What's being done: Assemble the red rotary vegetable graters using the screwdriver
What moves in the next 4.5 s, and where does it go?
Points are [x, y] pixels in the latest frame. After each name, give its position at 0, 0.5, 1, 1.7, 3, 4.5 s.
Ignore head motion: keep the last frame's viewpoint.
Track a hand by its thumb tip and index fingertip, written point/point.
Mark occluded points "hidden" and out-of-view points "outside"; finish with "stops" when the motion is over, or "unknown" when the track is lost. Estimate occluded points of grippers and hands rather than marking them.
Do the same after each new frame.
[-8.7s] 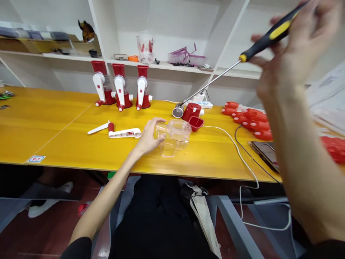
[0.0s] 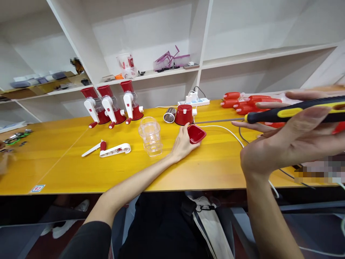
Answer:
black and yellow screwdriver: hidden [240, 119] [241, 118] [241, 117] [267, 113] [252, 115]
red square plastic pusher cup: [196, 134] [203, 140] [203, 140] [199, 139] stops
left hand: [199, 141]/[191, 122] [204, 150]/[204, 130] [203, 151]/[204, 130] [204, 149]/[199, 131] [192, 127]/[191, 129] [191, 122]/[191, 133]

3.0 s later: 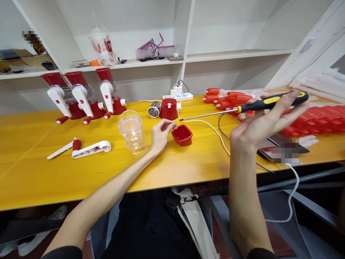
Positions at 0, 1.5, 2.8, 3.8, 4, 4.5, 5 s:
black and yellow screwdriver: [243, 109] [231, 110] [227, 109] [247, 108] [249, 108] [244, 108] [221, 92]
left hand: [176, 122]/[175, 125] [175, 117]/[175, 129] [176, 119]/[173, 128] [170, 122]/[170, 125] [169, 121]/[172, 123] [141, 147]/[126, 131] [144, 137]/[132, 121]
right hand: [300, 94]/[289, 94] [281, 94]/[270, 97] [276, 91]/[270, 91] [295, 91]/[277, 96] [297, 92]/[278, 95] [297, 97]/[275, 100] [298, 51]/[272, 58]

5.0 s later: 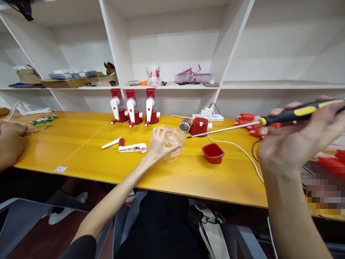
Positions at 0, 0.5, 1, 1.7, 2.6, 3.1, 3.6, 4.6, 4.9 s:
black and yellow screwdriver: [265, 121] [210, 92] [183, 95] [172, 98] [179, 97] [176, 97] [178, 98] stops
right hand: [342, 103]/[316, 104] [235, 43]/[237, 49] [184, 59]/[189, 55] [172, 74]/[165, 56] [179, 67]/[181, 52] [179, 79]/[169, 58] unknown

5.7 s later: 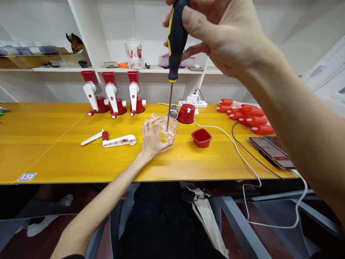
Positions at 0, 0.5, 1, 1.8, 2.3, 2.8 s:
right hand: [179, 21]/[168, 4] [172, 6]/[166, 7] [172, 5]/[163, 11] [184, 12]/[165, 10] [184, 26]/[172, 7] [182, 8]/[174, 16]

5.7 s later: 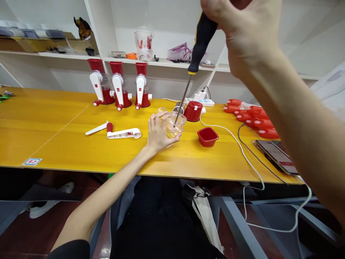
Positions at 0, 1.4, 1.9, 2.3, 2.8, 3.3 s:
black and yellow screwdriver: [193, 68] [191, 68] [209, 47] [225, 81] [238, 108] [247, 104]
clear plastic grater housing: [173, 125] [170, 125] [172, 125] [171, 122] [173, 121] [181, 118]
left hand: [181, 134]/[171, 116] [180, 134]/[171, 116] [179, 133]/[171, 115] [179, 124]/[166, 106] [177, 122]/[169, 105] [198, 149]/[206, 145]
right hand: outside [215, 5]/outside outside unknown

